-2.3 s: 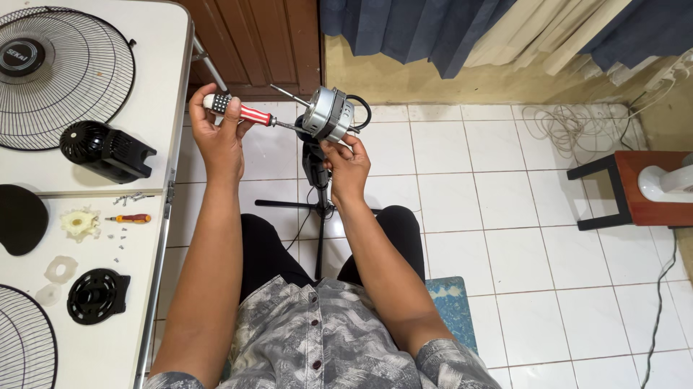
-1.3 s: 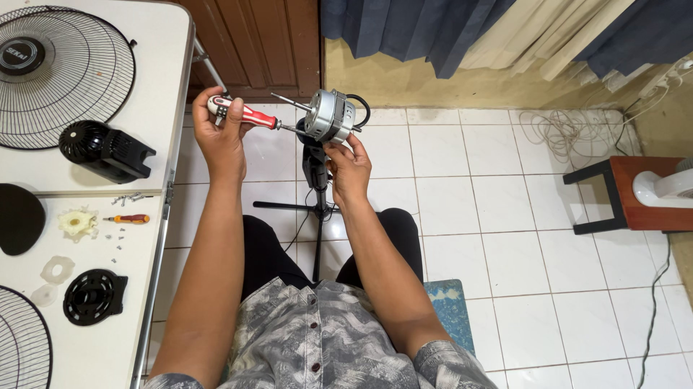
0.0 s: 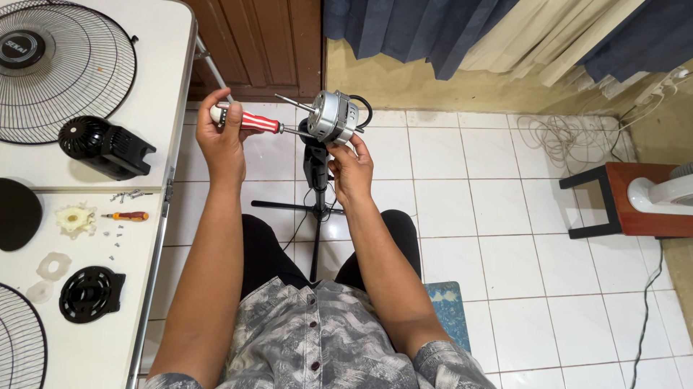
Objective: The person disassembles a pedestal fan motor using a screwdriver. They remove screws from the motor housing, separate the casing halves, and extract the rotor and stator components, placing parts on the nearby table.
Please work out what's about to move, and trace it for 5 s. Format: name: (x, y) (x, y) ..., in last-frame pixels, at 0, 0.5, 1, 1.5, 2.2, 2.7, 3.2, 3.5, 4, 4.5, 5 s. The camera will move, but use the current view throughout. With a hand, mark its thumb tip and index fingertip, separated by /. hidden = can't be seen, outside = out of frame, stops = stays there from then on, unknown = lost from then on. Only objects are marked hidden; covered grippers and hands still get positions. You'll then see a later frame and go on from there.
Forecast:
left hand: (236, 103)/(230, 90) (243, 105)/(231, 93) (247, 108)/(222, 84) (245, 112)/(209, 75) (249, 112)/(215, 80) (248, 112)/(223, 84) (247, 112)/(227, 88) (248, 109)/(232, 106) (248, 118)/(224, 98) (250, 110)/(233, 115) (253, 111)/(235, 100)

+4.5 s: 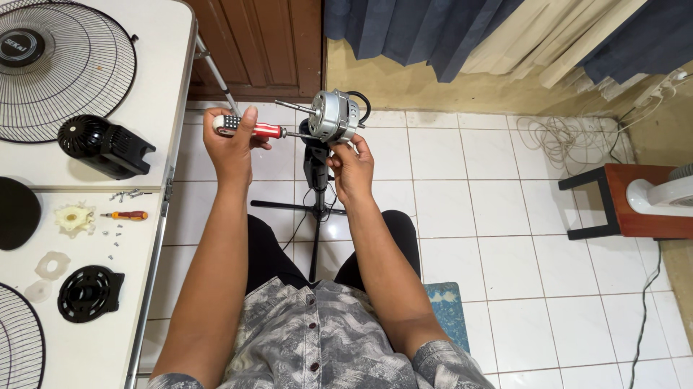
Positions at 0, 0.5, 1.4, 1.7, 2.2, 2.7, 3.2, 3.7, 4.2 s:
red and white flag-pattern screwdriver: (261, 130) (262, 123) (262, 121) (258, 122) (254, 127) (251, 135) (246, 146) (251, 152) (267, 179)
left hand: (250, 110)/(233, 115) (253, 111)/(236, 101) (256, 105)/(237, 103) (245, 96)/(235, 106) (238, 103)/(230, 115) (229, 115)/(226, 124) (222, 125)/(220, 135) (232, 146)/(222, 150) (256, 186)/(254, 178)
right hand: (334, 144)/(342, 133) (334, 143)/(342, 133) (333, 145)/(342, 134) (333, 145)/(342, 134) (335, 145)/(341, 135) (336, 146)/(340, 135) (332, 160)/(332, 154) (315, 167)/(311, 160) (306, 171)/(299, 172)

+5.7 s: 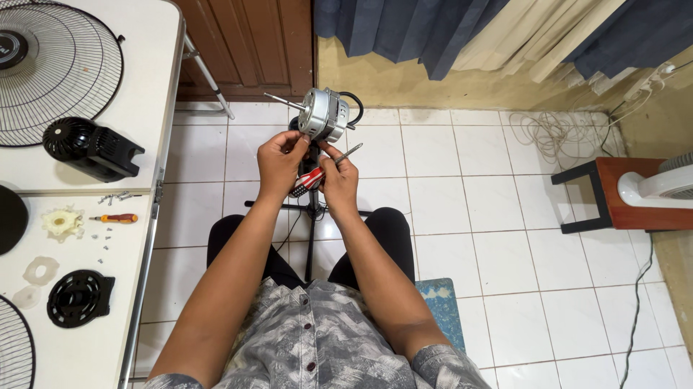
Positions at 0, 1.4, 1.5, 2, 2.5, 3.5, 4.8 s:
red and white flag-pattern screwdriver: (319, 172) (323, 170) (323, 169) (324, 169) (324, 164) (315, 161) (289, 161)
silver fan motor: (324, 115) (323, 115) (322, 115) (323, 116) (321, 114) (313, 113) (278, 113)
long thin metal screw: hidden (296, 136) (290, 137) (275, 145) hidden hidden hidden
left hand: (306, 138)/(308, 138) (290, 133)/(289, 134) (287, 135)/(284, 137) (273, 136)/(278, 132) (269, 84)/(270, 91) (259, 85)/(270, 106) (230, 108)/(243, 119)
right hand: (323, 158)/(318, 145) (327, 153)/(331, 133) (328, 153)/(332, 134) (329, 152)/(327, 133) (330, 146)/(326, 128) (319, 141)/(315, 140) (283, 137)/(294, 133)

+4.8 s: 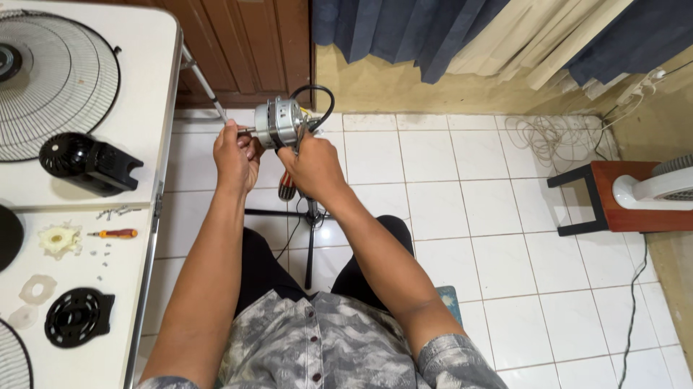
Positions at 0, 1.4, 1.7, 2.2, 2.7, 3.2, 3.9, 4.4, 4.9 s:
red and white flag-pattern screwdriver: (290, 171) (305, 169) (303, 177) (323, 175) (328, 158) (331, 153) (336, 155) (325, 162) (328, 166)
left hand: (229, 118)/(242, 130) (233, 110)/(244, 133) (238, 114)/(243, 128) (251, 108)/(257, 125) (246, 110)/(250, 129) (248, 103)/(259, 117) (254, 106)/(260, 121) (250, 103)/(257, 120) (246, 106)/(252, 124)
right hand: (284, 147)/(294, 143) (305, 151)/(302, 119) (301, 163)/(300, 134) (325, 156)/(320, 141) (334, 138)/(337, 115) (330, 135)/(311, 115) (334, 134)/(335, 129) (327, 142)/(329, 122) (333, 149)/(338, 119)

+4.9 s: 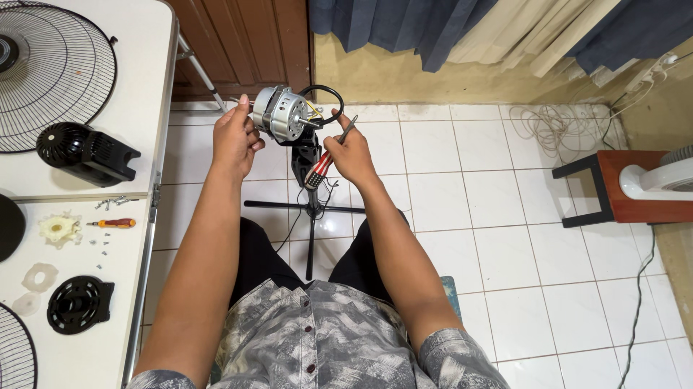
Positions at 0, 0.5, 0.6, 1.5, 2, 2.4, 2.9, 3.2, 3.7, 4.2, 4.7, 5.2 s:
red and white flag-pattern screwdriver: (326, 158) (325, 162) (324, 162) (325, 168) (329, 172) (327, 166) (326, 167) (327, 166) (340, 158) (343, 176) (347, 174) (350, 170)
long thin metal screw: hidden hidden hidden hidden (250, 155) (247, 141) (304, 122) (309, 124) (305, 127) (306, 129) (310, 132) (316, 126)
left hand: (243, 96)/(250, 115) (244, 99)/(252, 117) (246, 100)/(248, 124) (242, 119)/(256, 126) (259, 154)/(264, 142) (250, 143)/(254, 133) (277, 122)/(290, 119) (294, 125)/(307, 120) (291, 124)/(304, 118) (291, 125)/(303, 121) (304, 138)/(308, 126) (313, 129)/(315, 114)
right hand: (331, 141)/(336, 111) (329, 145)/(325, 115) (327, 147)/(320, 122) (326, 152)/(323, 130) (333, 157)/(327, 142) (332, 148)/(320, 118) (330, 149)/(316, 123) (333, 147)/(317, 123) (350, 140)/(335, 140) (338, 153)/(335, 151) (343, 155)/(337, 140) (342, 145)/(338, 131)

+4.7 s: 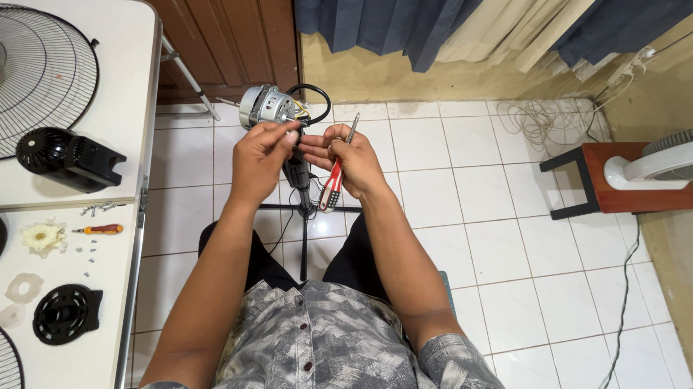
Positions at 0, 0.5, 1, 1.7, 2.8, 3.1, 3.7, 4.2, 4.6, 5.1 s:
red and white flag-pattern screwdriver: (337, 171) (340, 167) (341, 164) (320, 166) (323, 165) (321, 166) (324, 165) (324, 168) (338, 157) (318, 147)
long thin metal screw: (299, 130) (304, 123) (304, 127) (294, 127) (297, 129) (297, 129) (293, 128) (294, 128) (294, 128) (266, 130)
left hand: (292, 136)/(297, 124) (301, 126)/(303, 111) (297, 126)/(294, 116) (289, 126)/(285, 121) (290, 132)/(289, 126) (291, 131)/(288, 126) (288, 134)/(287, 126) (288, 133)/(287, 126) (284, 132)/(282, 124) (261, 136)/(257, 128)
right hand: (333, 152)/(326, 137) (332, 142)/(327, 128) (322, 130)/(319, 123) (299, 133)/(298, 127) (304, 134)/(304, 125) (303, 134)/(302, 124) (299, 126)/(299, 138) (301, 123)/(302, 139) (314, 133)/(318, 126) (294, 134)/(298, 121)

